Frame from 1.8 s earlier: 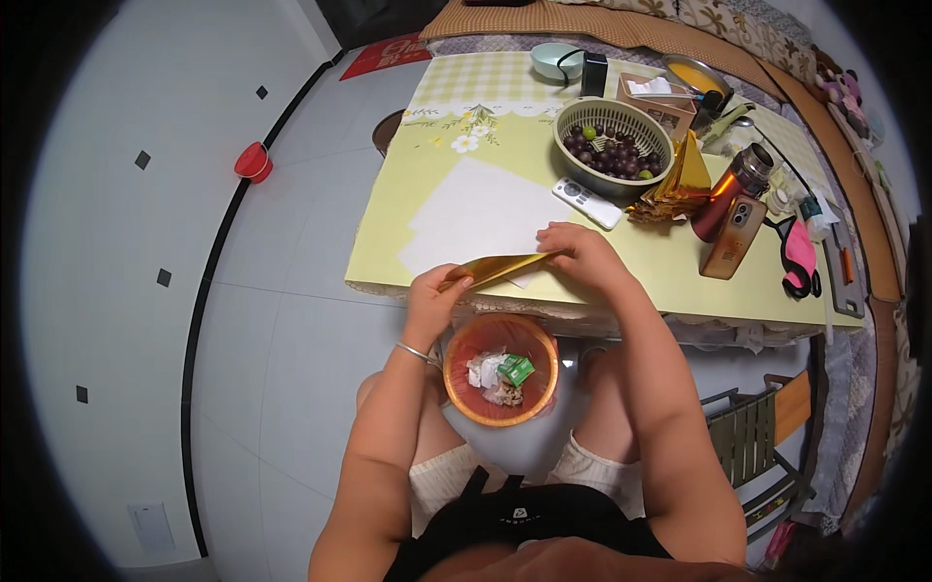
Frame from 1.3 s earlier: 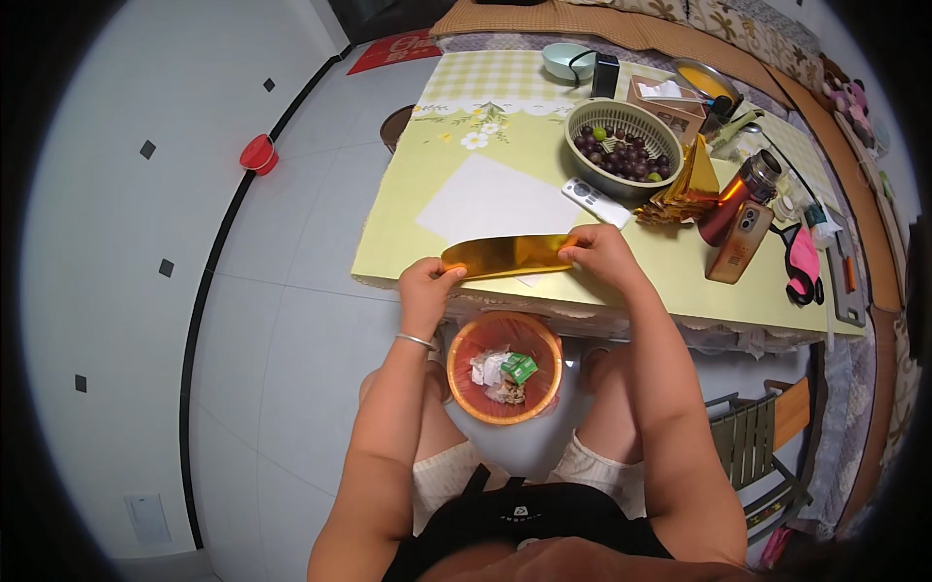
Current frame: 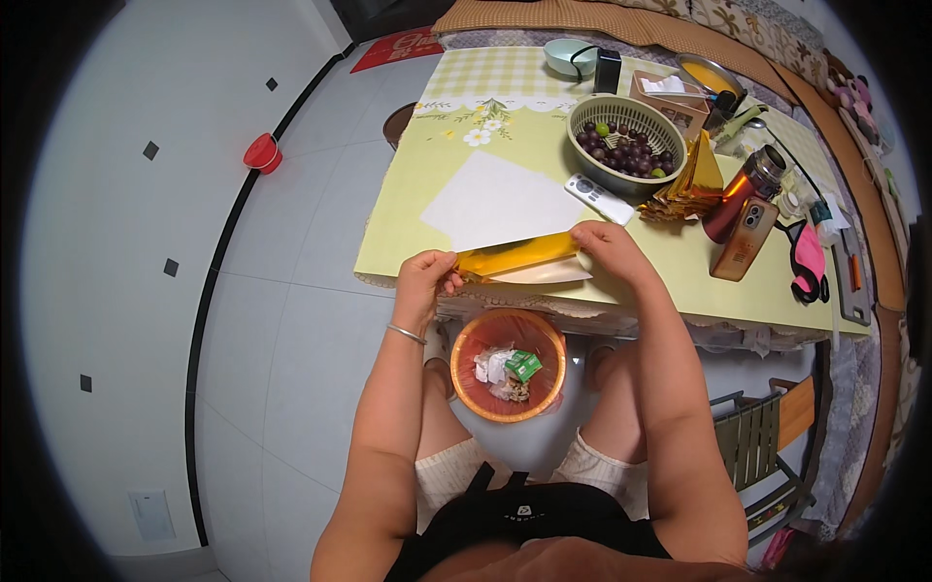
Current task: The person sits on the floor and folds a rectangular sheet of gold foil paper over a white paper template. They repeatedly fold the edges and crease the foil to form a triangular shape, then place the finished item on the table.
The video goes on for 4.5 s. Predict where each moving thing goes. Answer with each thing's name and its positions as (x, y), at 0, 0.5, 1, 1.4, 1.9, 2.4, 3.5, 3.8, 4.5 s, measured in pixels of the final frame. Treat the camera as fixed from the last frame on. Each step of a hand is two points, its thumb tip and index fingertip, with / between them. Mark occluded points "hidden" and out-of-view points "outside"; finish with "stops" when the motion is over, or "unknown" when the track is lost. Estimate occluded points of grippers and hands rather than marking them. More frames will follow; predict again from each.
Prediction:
gold foil paper sheet with white back: (515, 255) (511, 239) (507, 237) (510, 242) (508, 241) (515, 239) (509, 243) stops
white paper sheet: (546, 274) (514, 285) stops
left hand: (454, 255)/(453, 265) (471, 267)/(463, 261) (466, 260)/(449, 240) (465, 264)/(450, 245) (465, 256)/(452, 236) (524, 299)/(517, 248) (467, 255)/(451, 221) (466, 246)/(456, 232) (459, 245)/(459, 242)
right hand: (567, 240)/(568, 238) (563, 238)/(575, 243) (551, 225)/(562, 228) (553, 232)/(566, 236) (551, 232)/(565, 236) (553, 231)/(565, 233) (562, 232)/(561, 219) (550, 241)/(550, 225) (559, 220)/(555, 223)

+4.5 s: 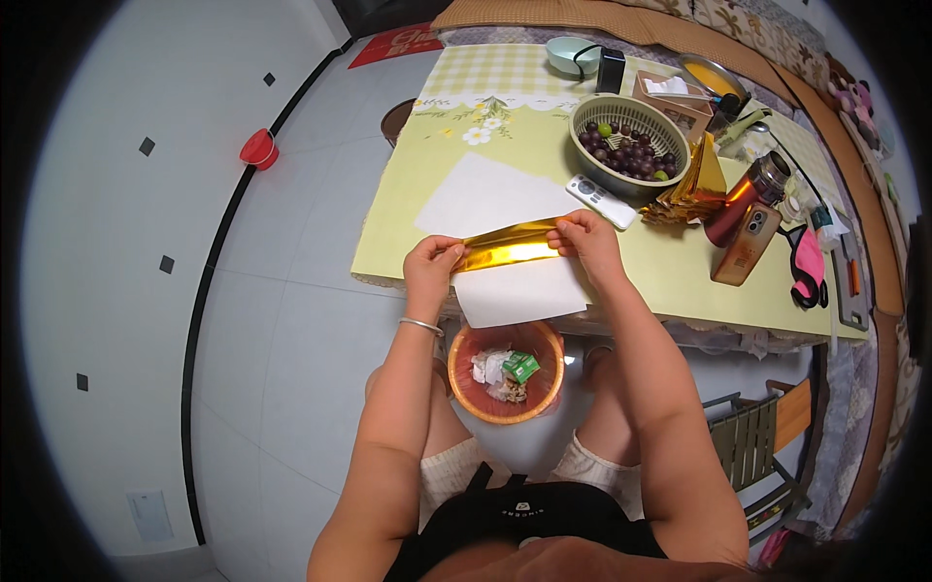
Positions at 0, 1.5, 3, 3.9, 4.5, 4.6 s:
left hand: (458, 245)/(458, 242) (455, 263)/(451, 264) (451, 265)/(446, 267) (452, 269)/(445, 274) (467, 263)/(479, 247) (482, 265)/(503, 252)
right hand: (560, 221)/(556, 224) (566, 239)/(565, 238) (563, 245)/(571, 247) (559, 256)/(569, 258) (559, 265)/(568, 256) (560, 252)/(567, 237)

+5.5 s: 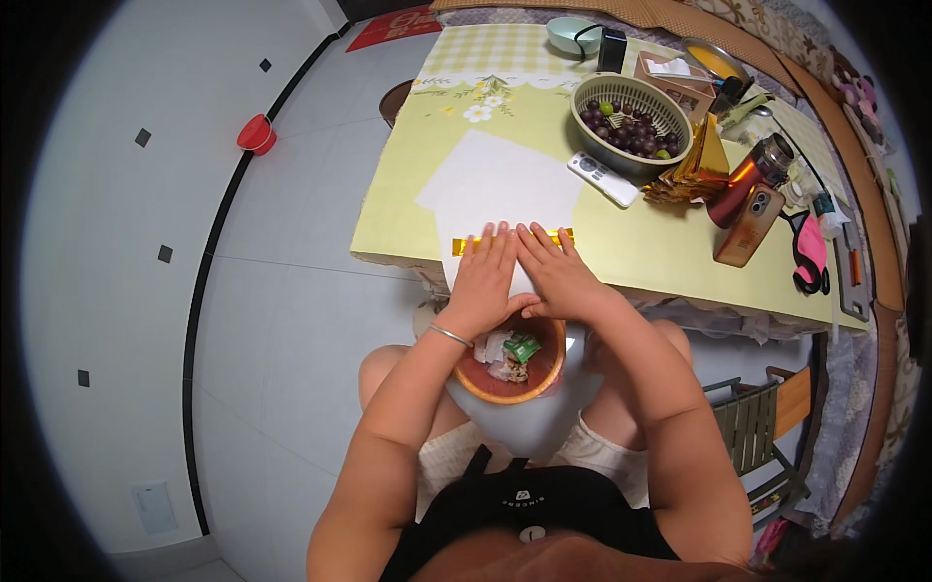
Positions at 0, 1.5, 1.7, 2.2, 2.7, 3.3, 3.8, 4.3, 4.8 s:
gold foil paper sheet with white back: (513, 242) (533, 201) (530, 205) (511, 226) (514, 231) (508, 247) (508, 236) (516, 231) (517, 228)
left hand: (532, 294)/(511, 234) (513, 224)/(516, 216) (482, 219)/(489, 208) (435, 225)/(464, 208) (501, 295)/(498, 290) (480, 282)/(480, 276) (466, 247)/(460, 237) (520, 261)/(504, 227) (479, 231)/(472, 222)
right hand: (529, 313)/(518, 240) (585, 203)/(586, 181) (569, 218)/(595, 164) (578, 237)/(561, 221) (552, 275)/(547, 269) (550, 276)/(545, 267) (547, 226)/(552, 215) (542, 217)/(552, 216) (546, 211)/(551, 214)

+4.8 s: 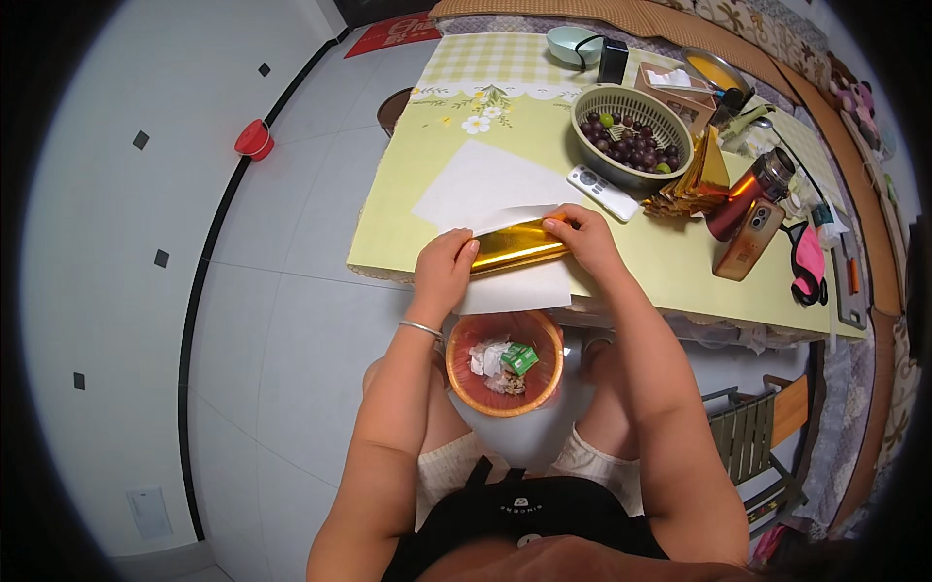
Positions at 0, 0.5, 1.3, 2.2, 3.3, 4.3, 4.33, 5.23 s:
left hand: (476, 246)/(469, 236) (522, 285)/(508, 244) (536, 292)/(501, 239) (524, 290)/(516, 238) (504, 291)/(472, 235) (486, 271)/(492, 258) (491, 273)/(496, 261) (508, 261)/(497, 269)
right hand: (544, 225)/(548, 227) (543, 230)/(551, 229) (542, 225)/(553, 224) (502, 295)/(508, 236) (521, 284)/(535, 224) (538, 293)/(539, 258) (538, 292)/(540, 260) (531, 263)/(531, 229)

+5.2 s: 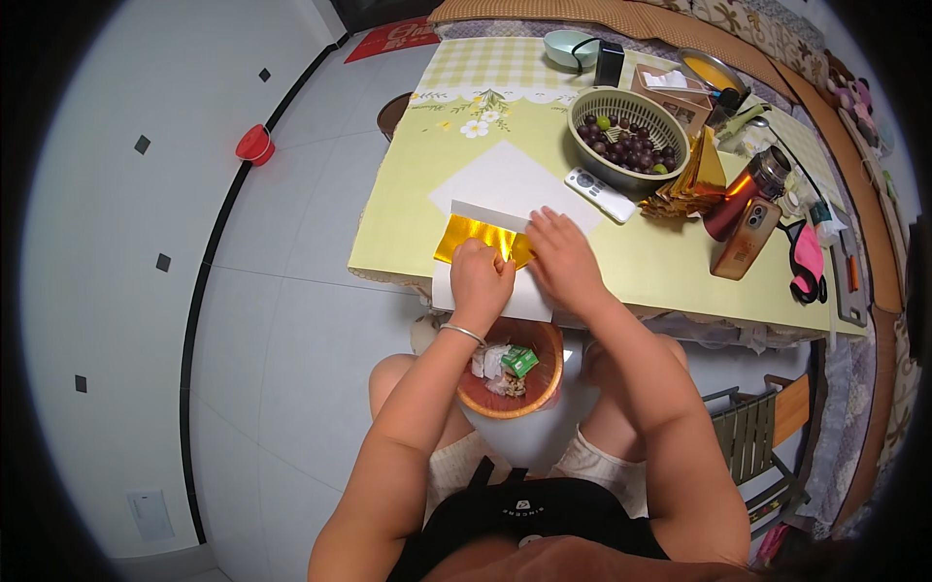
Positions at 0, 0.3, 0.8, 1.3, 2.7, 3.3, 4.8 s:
gold foil paper sheet with white back: (497, 237) (496, 238) (492, 254) (488, 256) (497, 247) stops
left hand: (508, 263)/(496, 271) (508, 262)/(497, 271) (449, 281)/(460, 257) (448, 281)/(455, 264) (465, 277)/(463, 271) (466, 253)/(461, 239) (482, 270)/(480, 264)
right hand: (531, 265)/(530, 231) (510, 311)/(518, 249) (531, 311)/(507, 276) (534, 302)/(514, 281) (532, 273)/(527, 262) (508, 263)/(517, 263) (506, 264)/(495, 238)

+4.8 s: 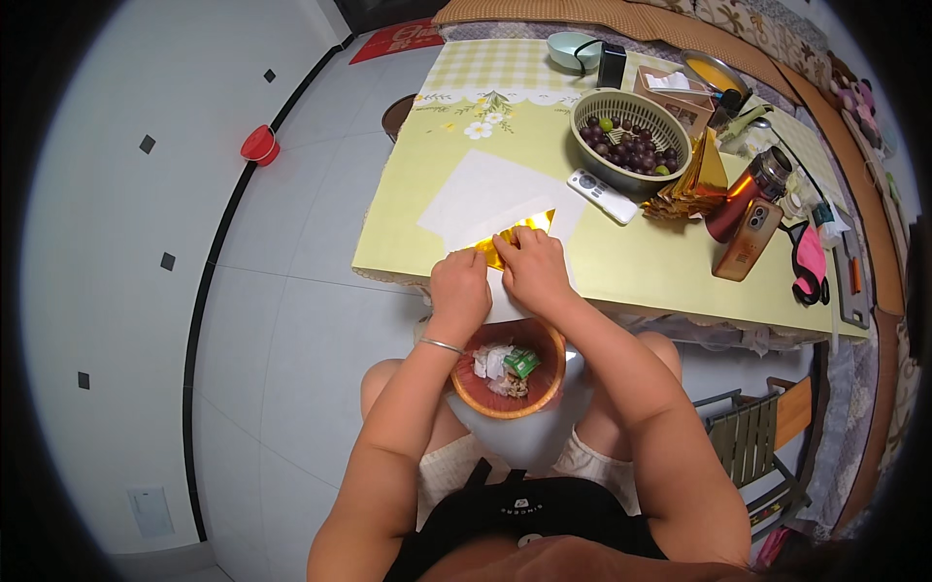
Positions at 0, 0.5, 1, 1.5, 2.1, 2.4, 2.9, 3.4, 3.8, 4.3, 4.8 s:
gold foil paper sheet with white back: (498, 242) (506, 246) (513, 247) (517, 250) stops
left hand: (484, 271)/(483, 264) (486, 251)/(473, 224) (489, 253)/(487, 234) (495, 256)/(504, 235) (490, 259)/(499, 231) unknown
right hand: (508, 265)/(497, 239) (530, 240)/(522, 228) (539, 236)/(532, 223) (533, 241)/(520, 221) (535, 235)/(526, 215) (535, 236)/(529, 224) stops

